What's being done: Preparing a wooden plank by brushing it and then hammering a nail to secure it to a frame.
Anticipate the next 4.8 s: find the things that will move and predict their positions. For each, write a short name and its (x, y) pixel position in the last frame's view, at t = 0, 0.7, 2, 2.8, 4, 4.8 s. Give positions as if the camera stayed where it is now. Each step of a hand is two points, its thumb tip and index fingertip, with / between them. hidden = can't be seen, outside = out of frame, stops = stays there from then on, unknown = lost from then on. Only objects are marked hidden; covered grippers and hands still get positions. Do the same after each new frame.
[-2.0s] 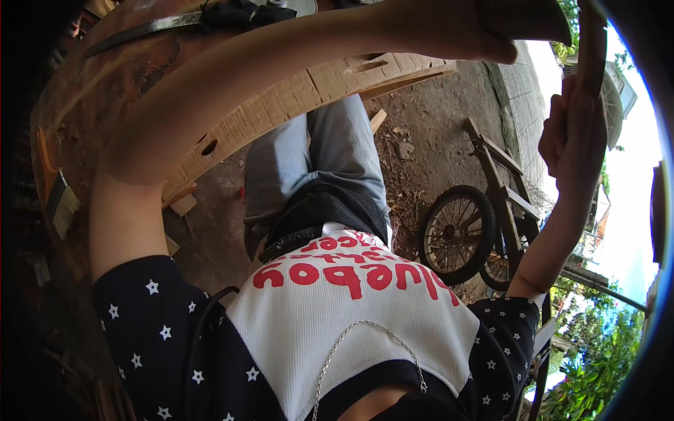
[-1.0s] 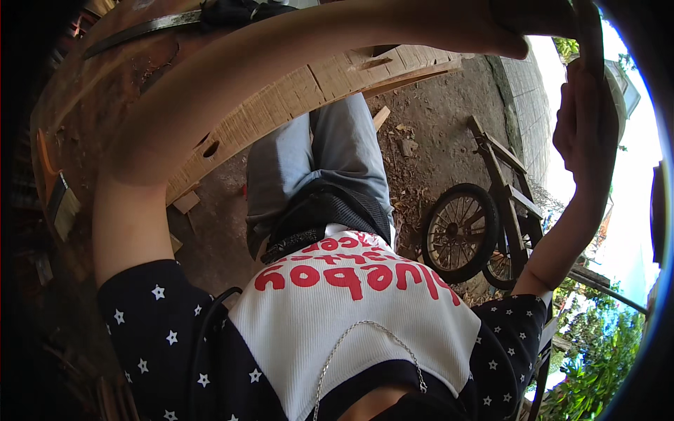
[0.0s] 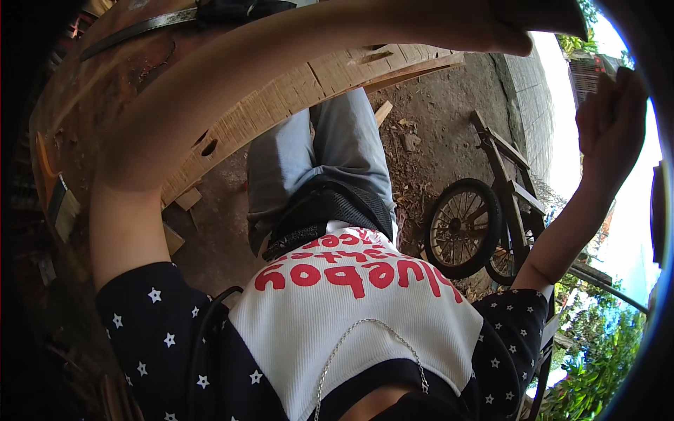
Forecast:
wooden-handled chisel: (539, 17) (541, 19) outside outside outside (163, 6)
narrow yellowish wooden stick: (626, 79) hidden hidden (467, 19) (451, 13) (453, 17)
left hand: (518, 43)/(512, 19) (514, 46)/(509, 22) (510, 19)/(505, 1) unknown
right hand: (607, 83)/(601, 69) (619, 95)/(612, 81) (457, 19)/(428, 35) (458, 30)/(426, 40) (435, 17)/(407, 16) (438, 21)/(408, 22)

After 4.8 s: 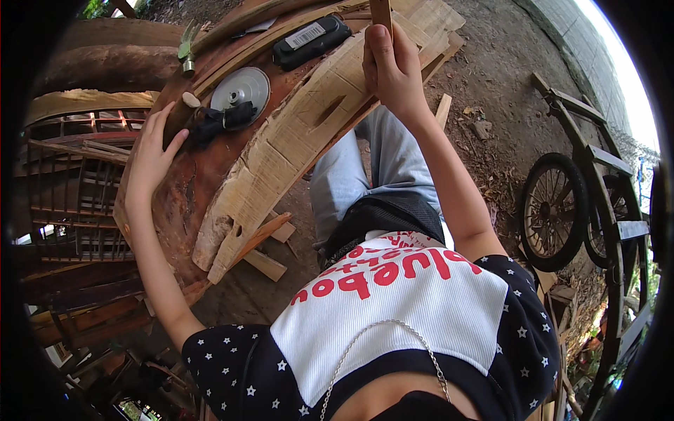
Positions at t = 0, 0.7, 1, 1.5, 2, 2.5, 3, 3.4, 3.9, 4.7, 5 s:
narrow yellowish wooden stick: (380, 14) (183, 43) (209, 99) (213, 90) stops
short wooden plank with holes: (302, 126) (302, 126) (302, 126) (312, 112) (373, 145) (433, 148) (441, 175) (429, 193) (427, 171) (434, 173) (434, 173)
left hand: (182, 128)/(171, 102) (263, 245)/(207, 189) (266, 234)/(213, 187) (244, 223)/(198, 181) (314, 154)/(354, 119) (423, 173)/(451, 112) (344, 138)/(338, 84) (339, 135)/(337, 88) (338, 137)/(332, 86) (341, 131)/(338, 82) (346, 124)/(341, 78)
right hand: (373, 26)/(359, 40) (243, 39)/(245, 21) (255, 57)/(230, 29) (419, 63)/(430, 28) (421, 164)/(438, 109) (458, 188)/(485, 154) (435, 213)/(458, 201) (419, 204)/(441, 196) (422, 192)/(435, 186) (412, 204)/(413, 205) (421, 195)/(419, 197)

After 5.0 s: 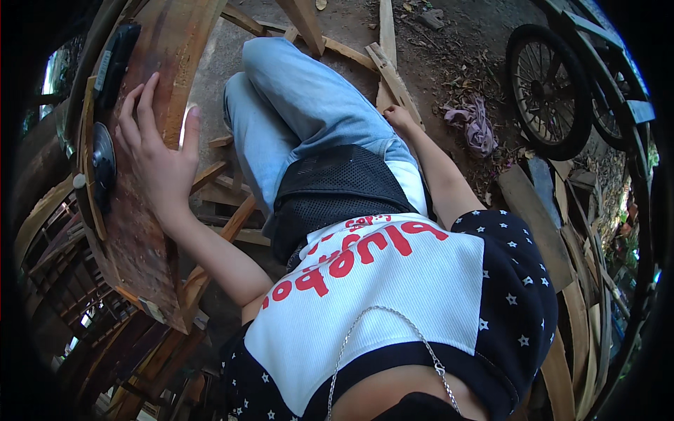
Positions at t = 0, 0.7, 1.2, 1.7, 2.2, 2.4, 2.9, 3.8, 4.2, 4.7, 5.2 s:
narrow yellowish wooden stick: (87, 153) (87, 153) (87, 153) (87, 153) (87, 153) (87, 153) (94, 150) (120, 126) (93, 101) (125, 39) (89, 88)
black bottle with barcode label: (114, 65) (114, 65) (114, 65) (114, 65) (114, 65) (114, 65) (114, 65) (170, 14) outside outside (122, 3)
left hand: (196, 106)/(156, 73) (172, 102)/(161, 80) (192, 108)/(186, 92) (94, 260)/(98, 226) (144, 313)/(144, 301) (128, 295)/(126, 283) (121, 204)/(104, 189) (123, 169)/(112, 164) (90, 159)/(81, 148) (122, 50)/(117, 41) (117, 329)/(113, 320)
right hand: (384, 111)/(385, 113) (391, 128)/(393, 127) (395, 126)/(398, 123) outside (199, 105)/(198, 94) (173, 149)/(169, 135) (149, 72)/(123, 43) (198, 24)/outside outside outside (166, 85)/(151, 72)

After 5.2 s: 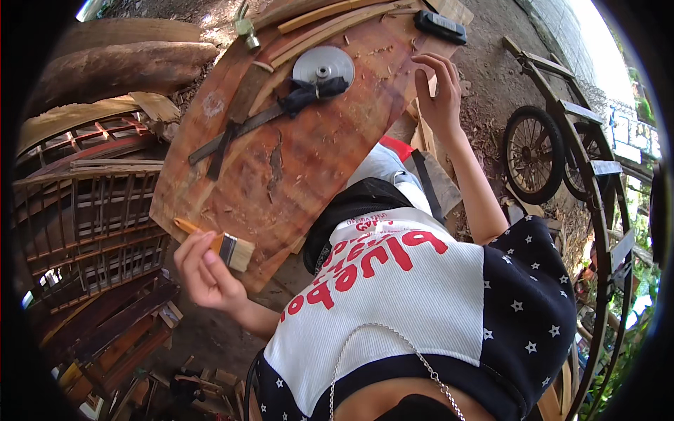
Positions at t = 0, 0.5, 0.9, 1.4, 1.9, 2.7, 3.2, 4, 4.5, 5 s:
long cracked wooden plank: (255, 236) (255, 236) (255, 236) (257, 224) (253, 228) (235, 286) (126, 297) (388, 122) (357, 115) (362, 125)
left hand: (204, 249)/(203, 234) (238, 285)/(236, 279) (295, 254)/(300, 253) (286, 238)/(282, 243) (274, 231)/(276, 236) (263, 300)/(260, 303) (186, 357)/(183, 366) (364, 160)/(324, 93) (353, 182)/(299, 110) (361, 181)/(305, 111)
right hand: (416, 71)/(414, 58) (305, 160)/(309, 157) (324, 158)/(328, 151) (340, 104)/(328, 99) (331, 63)/(324, 56) (266, 131)/(278, 122) (289, 187)/(300, 172) (453, 97)/(428, 79) (395, 86)/(385, 86) (404, 96)/(391, 97)

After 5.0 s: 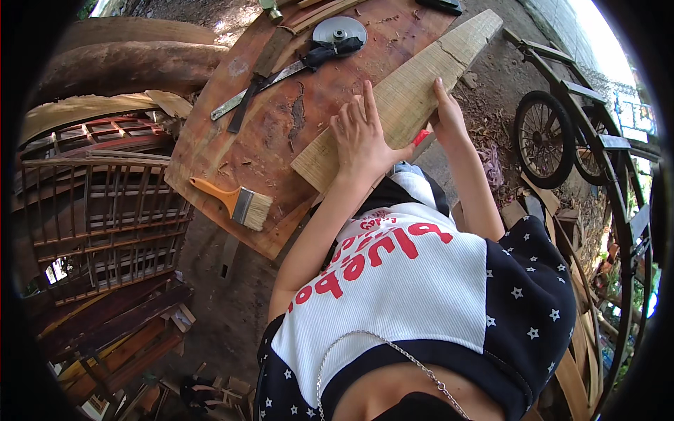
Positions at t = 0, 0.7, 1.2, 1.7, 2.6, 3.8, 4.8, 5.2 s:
long cracked wooden plank: (409, 97) (404, 82) (401, 77) (395, 76) (432, 68) (444, 39) (439, 74) (439, 74)
left hand: (408, 148)/(362, 81) (402, 138)/(359, 75) (402, 134)/(354, 72) (404, 142)/(356, 78) (391, 133)/(340, 84) (314, 99)/(303, 90) outside/(223, 5) outside
right hand: (438, 77)/(424, 81) (430, 72)/(428, 106) (450, 56)/(452, 85) (403, 28)/(412, 40) (390, 38)/(392, 45) (397, 54)/(407, 62) (392, 42)/(396, 49) outside

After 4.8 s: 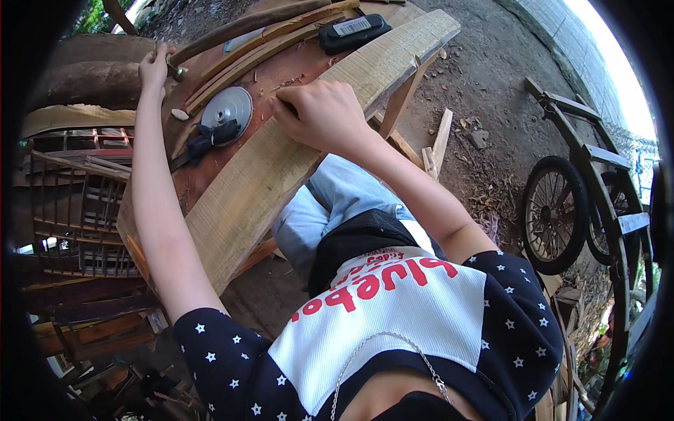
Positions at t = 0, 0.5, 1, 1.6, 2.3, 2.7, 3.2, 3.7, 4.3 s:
claw hammer with wooden handle: (221, 36) (266, 18) outside (396, 113) (385, 121) (429, 122) (453, 122) (458, 122) (419, 140)
small metal nail: hidden hidden hidden hidden (245, 150) (262, 176) (256, 165) (246, 174) (239, 183)
right hand: (272, 104)/(291, 110) (249, 1)/outside (360, 37)/(372, 19) (387, 135)/(388, 138) (368, 145)/(376, 146) (396, 151)/(409, 156) (411, 152)/(419, 159) (419, 153)/(420, 159) (393, 166)/(395, 163)

